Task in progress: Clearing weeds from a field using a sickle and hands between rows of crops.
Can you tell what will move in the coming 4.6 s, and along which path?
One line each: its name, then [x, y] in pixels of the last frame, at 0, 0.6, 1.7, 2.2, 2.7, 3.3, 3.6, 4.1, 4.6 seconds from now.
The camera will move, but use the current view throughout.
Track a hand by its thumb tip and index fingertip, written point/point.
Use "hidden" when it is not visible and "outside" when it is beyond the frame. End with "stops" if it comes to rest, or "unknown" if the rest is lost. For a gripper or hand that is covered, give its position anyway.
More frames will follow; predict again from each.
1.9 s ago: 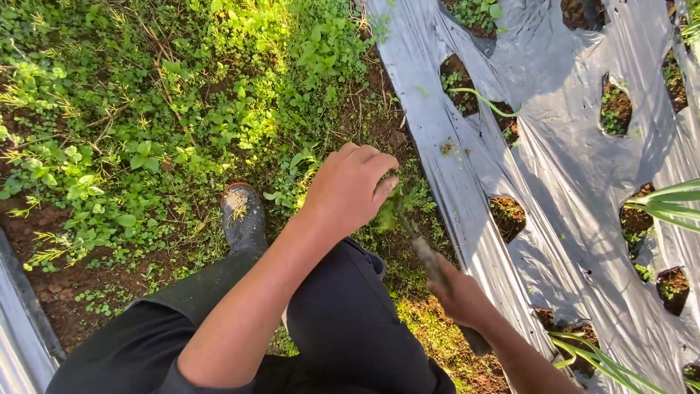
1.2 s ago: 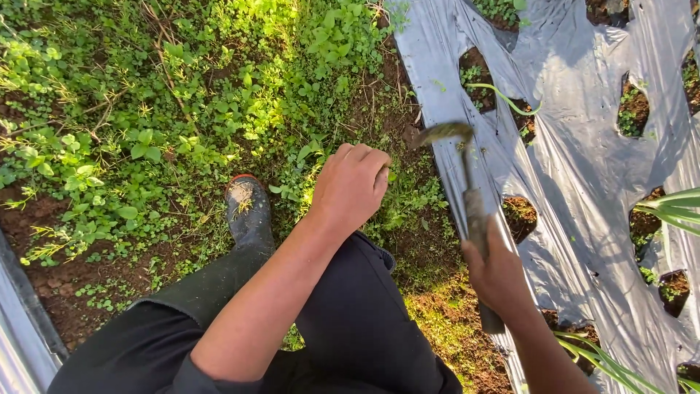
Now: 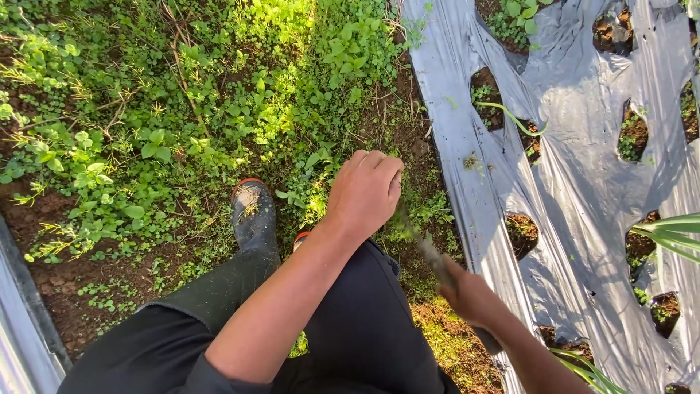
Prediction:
wooden-handled sickle: [435, 260] [435, 282] [474, 283] [461, 291] [452, 319] [448, 293] [442, 242] [435, 216] [470, 244]
left hand: [396, 174]/[400, 175] [398, 174]/[402, 175] [411, 185]/[415, 186] [418, 204]/[429, 196] [399, 198]/[413, 188] [399, 185]/[409, 175] stops
right hand: [440, 282]/[439, 253] [439, 310]/[441, 278] [476, 317]/[483, 283] [464, 328]/[470, 294] [455, 345]/[451, 314] [457, 307]/[442, 272] [438, 263]/[437, 241] [434, 248]/[439, 222] [474, 287]/[483, 247]

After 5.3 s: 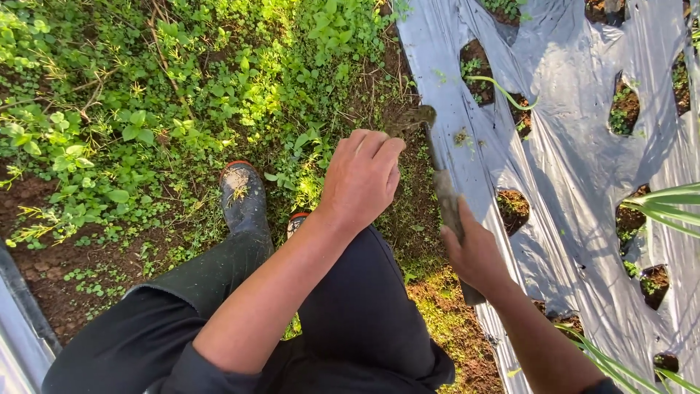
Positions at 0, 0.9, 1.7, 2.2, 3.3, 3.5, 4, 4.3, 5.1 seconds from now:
wooden-handled sickle: [446, 194] [449, 270] [456, 274] [486, 242] [462, 258] [480, 241] [434, 220] [429, 213] [397, 228]
left hand: [389, 160]/[401, 150] [395, 157]/[404, 149] [429, 178]/[437, 173] [418, 179]/[429, 170] [394, 158]/[401, 146] [297, 142]/[297, 130] [307, 168]/[317, 138] [310, 158]/[321, 127] [300, 158]/[291, 140]
right hand: [438, 236]/[453, 204] [463, 303]/[458, 270] [461, 309]/[464, 275] [489, 283]/[495, 248] [463, 296]/[473, 258] [483, 293]/[497, 250] [433, 283]/[458, 237] [423, 268]/[449, 229] [397, 271]/[412, 228]

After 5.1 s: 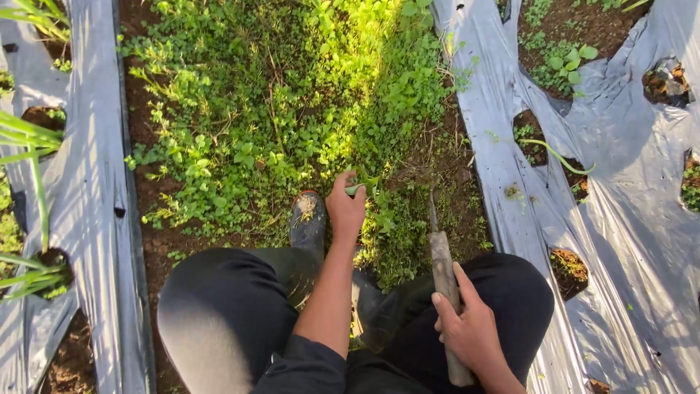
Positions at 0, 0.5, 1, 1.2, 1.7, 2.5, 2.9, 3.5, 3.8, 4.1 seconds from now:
wooden-handled sickle: [441, 257] [417, 287] [414, 285] [411, 288] [410, 287] [410, 287] [409, 283] [409, 280] [412, 282] [414, 287]
broad-leaved weed sprig: [359, 187] [380, 196] [379, 213] [380, 218] [383, 208] [386, 206] [389, 205] [397, 203] [403, 206] [397, 201]
left hand: [362, 189]/[357, 174] [381, 219]/[382, 206] [377, 223]/[384, 216] [377, 226]/[378, 213] [393, 221]/[392, 214] [387, 225]/[390, 214] [384, 224]/[392, 215] [385, 222]/[395, 214] [390, 219]/[401, 211] [390, 215]/[400, 208]
right hand: [437, 296]/[456, 261] [415, 323]/[431, 284] [413, 323]/[428, 285] [411, 325]/[426, 285] [410, 325]/[425, 286] [410, 326]/[423, 285] [408, 324]/[424, 285] [406, 322]/[420, 285] [409, 325]/[423, 287] [410, 331]/[426, 291]

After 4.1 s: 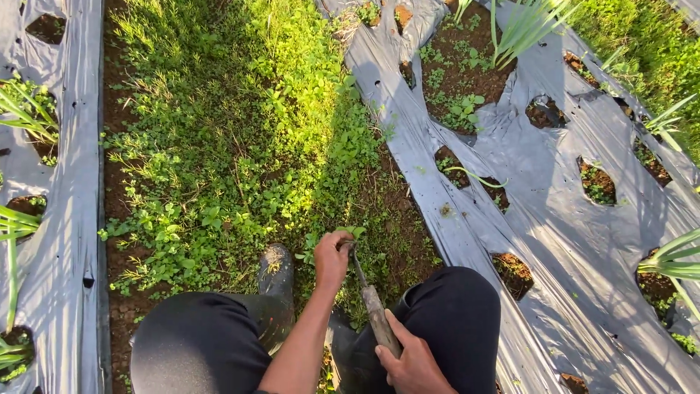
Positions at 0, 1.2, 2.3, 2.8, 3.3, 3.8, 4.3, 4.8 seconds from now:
wooden-handled sickle: [374, 306] [372, 322] [395, 326] [424, 326] [454, 326] [392, 296] [372, 283] [328, 286]
broad-leaved weed sprig: [350, 233] [333, 236] [314, 254] hidden hidden hidden hidden hidden
left hand: [347, 247]/[354, 239] [338, 250]/[340, 246] [307, 270]/[312, 264] [350, 272]/[355, 266] [416, 281]/[425, 272] [386, 259]/[396, 260] [374, 260]/[377, 269] [332, 266]/[332, 270]
right hand: [376, 349]/[387, 310] [371, 367]/[386, 323] [392, 367]/[410, 324] [414, 375]/[438, 328] [437, 382]/[469, 328] [379, 347]/[403, 300] [358, 332]/[380, 295] [322, 345]/[346, 289]

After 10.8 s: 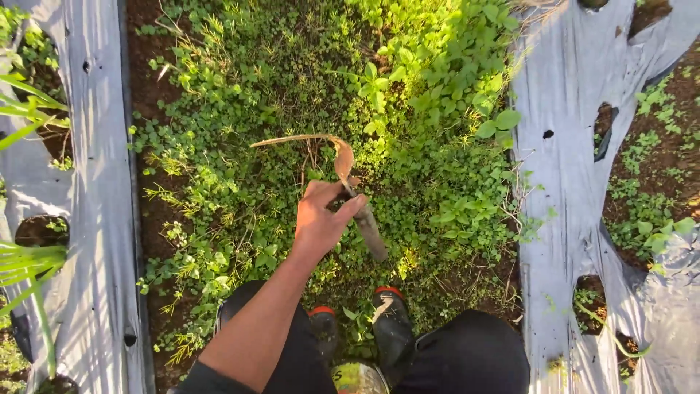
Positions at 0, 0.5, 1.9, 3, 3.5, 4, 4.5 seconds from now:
wooden-handled sickle: [348, 192] [340, 207] [399, 305] [404, 302] [390, 310] [386, 320] [392, 314]
left hand: [359, 200]/[355, 184] [349, 214]/[347, 196] [364, 291]/[360, 268] [351, 301]/[351, 286] [345, 305]/[348, 290] [346, 309]/[350, 295] [339, 311]/[342, 297]

